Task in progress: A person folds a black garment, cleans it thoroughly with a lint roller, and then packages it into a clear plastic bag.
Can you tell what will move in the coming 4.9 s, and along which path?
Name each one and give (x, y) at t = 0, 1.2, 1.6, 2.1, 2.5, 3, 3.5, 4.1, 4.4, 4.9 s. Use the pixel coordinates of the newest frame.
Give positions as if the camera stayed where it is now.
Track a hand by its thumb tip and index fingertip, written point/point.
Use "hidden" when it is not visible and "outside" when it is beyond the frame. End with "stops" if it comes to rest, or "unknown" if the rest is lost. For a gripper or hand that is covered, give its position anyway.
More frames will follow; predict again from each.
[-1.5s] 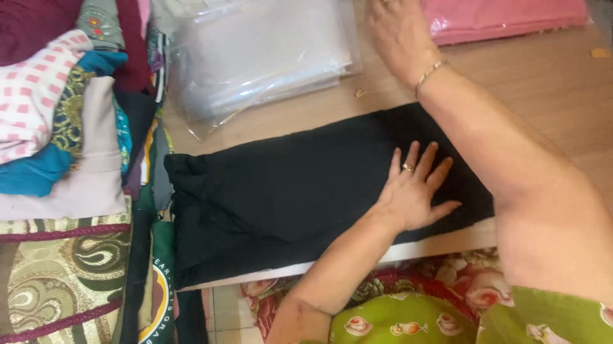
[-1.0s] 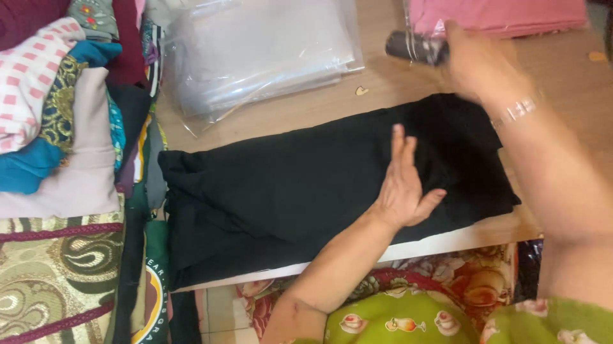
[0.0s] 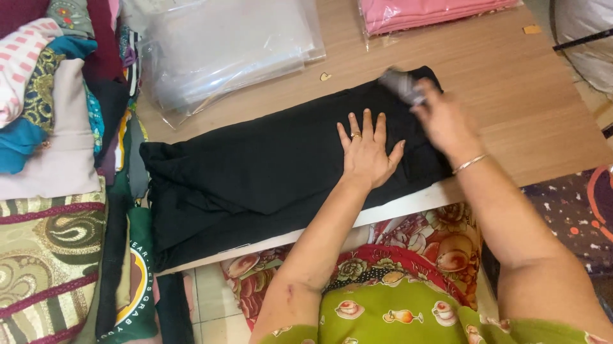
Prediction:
lint roller with dark handle: (406, 90) (441, 117) (453, 121) (477, 129) (478, 131) (439, 129) (396, 114) (375, 113) (440, 68) (382, 88)
left hand: (404, 144)/(381, 116) (402, 142)/(381, 114) (402, 142)/(381, 114) (404, 143)/(381, 115) (404, 144)/(381, 115) (391, 139)/(380, 114) (391, 140)/(377, 117) (391, 141)/(377, 123) (393, 140)/(372, 106) (392, 140)/(356, 109)
right hand: (417, 112)/(422, 86) (444, 140)/(459, 114) (453, 148)/(474, 119) (471, 153)/(495, 132) (474, 155)/(498, 134) (440, 153)/(458, 130) (405, 137)/(412, 105) (389, 130)/(385, 101) (442, 85)/(449, 61) (393, 103)/(392, 79)

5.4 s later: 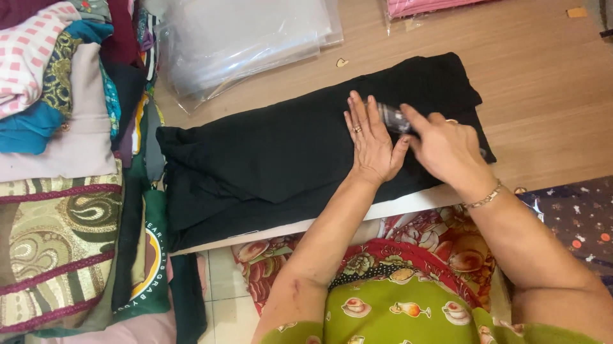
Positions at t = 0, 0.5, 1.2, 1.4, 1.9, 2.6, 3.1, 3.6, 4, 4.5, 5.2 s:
black zip-up garment: (319, 151) (319, 151) (319, 151) (319, 151) (319, 151) (319, 151) (319, 151) (314, 156) (302, 156) (291, 161) (288, 165)
lint roller with dark handle: (396, 120) (488, 71) (374, 37) (372, 34) (367, 29) (367, 21) stops
left hand: (408, 137)/(368, 99) (414, 132)/(397, 106) (415, 129)/(397, 106) (418, 129)/(398, 105) (416, 129)/(397, 105) (415, 129)/(397, 105) (419, 135)/(420, 107) (418, 137)/(422, 115) (417, 139)/(414, 115) (378, 122)/(383, 108) (367, 81)/(353, 73)
right hand: (406, 138)/(404, 106) (494, 113)/(492, 85) (399, 25)/(390, 16) unknown

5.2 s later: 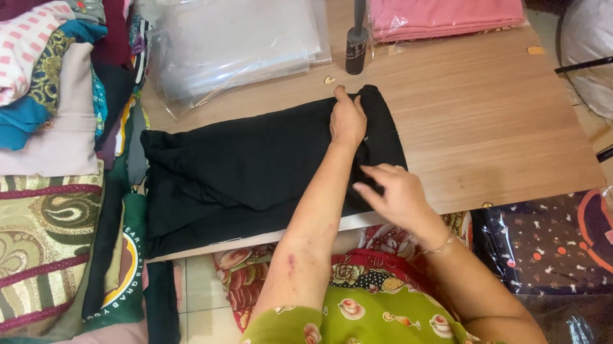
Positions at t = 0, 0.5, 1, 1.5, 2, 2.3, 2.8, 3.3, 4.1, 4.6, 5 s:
black zip-up garment: (278, 172) (278, 168) (278, 168) (278, 168) (278, 168) (278, 168) (278, 168) (277, 170) (302, 167) (300, 155) (293, 160)
left hand: (355, 97)/(343, 89) (351, 99)/(343, 95) (352, 93)/(343, 83) (388, 145)/(368, 115) (397, 155)/(371, 125) (394, 169)/(370, 128) (384, 204)/(370, 128) (381, 201)/(365, 128) (401, 154)/(375, 153) (332, 128)/(330, 125) (309, 135)/(311, 131)
right hand: (359, 184)/(361, 168) (364, 145)/(371, 111) (353, 158)/(364, 124) (369, 141)/(366, 114) (355, 116)/(359, 96) (372, 124)/(374, 102) (377, 169)/(400, 132) (384, 185)/(403, 167) (388, 214)/(415, 176) (355, 238)/(376, 191) (319, 213)/(347, 183)

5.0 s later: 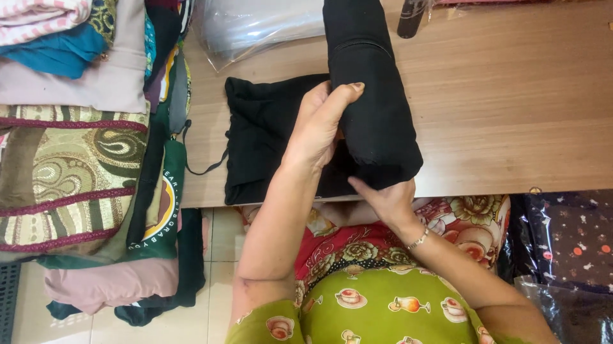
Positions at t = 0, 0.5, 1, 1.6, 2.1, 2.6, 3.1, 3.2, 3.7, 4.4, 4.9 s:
black zip-up garment: (335, 119) (353, 121) (341, 136) (341, 144) (343, 134) (344, 135) (340, 133) stops
left hand: (363, 87)/(364, 86) (356, 136)/(353, 123) (299, 180)/(297, 168) (313, 178)/(285, 174) (310, 165)/(278, 148) (295, 78)/(279, 86) (274, 79)/(262, 82) (275, 80)/(259, 80) (342, 139)/(318, 105) (340, 131)/(317, 103) (340, 132)/(317, 105)
right hand: (354, 178)/(388, 150) (425, 160)/(433, 143) (423, 164)/(420, 148) (425, 163)/(421, 150) (414, 180)/(419, 169) (415, 181)/(418, 169) (412, 179)/(417, 171) (413, 178)/(417, 171) (413, 177)/(414, 172) (350, 129)/(354, 94) (386, 56)/(381, 48)

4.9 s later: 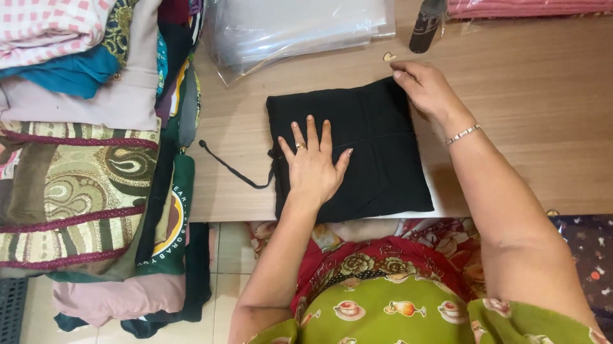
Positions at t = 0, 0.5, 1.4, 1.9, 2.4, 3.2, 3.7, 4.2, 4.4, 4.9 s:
black zip-up garment: (349, 150) (347, 151) (324, 154) stops
lint roller with dark handle: (429, 21) (429, 21) (429, 21) (429, 21) (412, 86) (391, 167) (397, 106) (395, 71) (352, 133) (356, 77)
left hand: (349, 151)/(326, 122) (349, 151)/(325, 122) (351, 153)/(330, 125) (353, 153)/(330, 124) (352, 152)/(330, 123) (311, 155)/(303, 119) (313, 158)/(295, 118) (299, 165)/(277, 118) (292, 168)/(265, 120) (289, 168)/(260, 122)
right hand: (397, 74)/(392, 66) (380, 68)/(392, 88) (334, 139)/(347, 102) (443, 46)/(466, 18) unknown

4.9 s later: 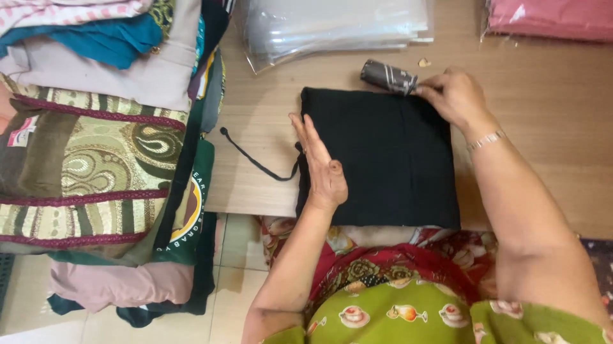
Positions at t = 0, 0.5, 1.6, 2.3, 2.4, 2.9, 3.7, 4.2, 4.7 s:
lint roller with dark handle: (397, 80) (365, 96) (394, 96) (348, 146) (346, 142) (347, 89) (449, 105) (430, 155) (433, 171)
left hand: (334, 164)/(302, 113) (332, 131)/(298, 115) (303, 89)/(290, 91) (316, 159)/(277, 129) (315, 154)/(275, 128) (341, 141)/(299, 119) (323, 141)/(315, 116) (318, 139)/(311, 117) (328, 139)/(312, 116)
right hand: (417, 92)/(418, 86) (391, 103)/(391, 96) (409, 118)/(420, 117) (377, 148)/(378, 140) (375, 142)/(375, 137) (371, 106)/(376, 100) (465, 131)/(469, 125) (446, 184)/(453, 180) (466, 184)/(470, 172)

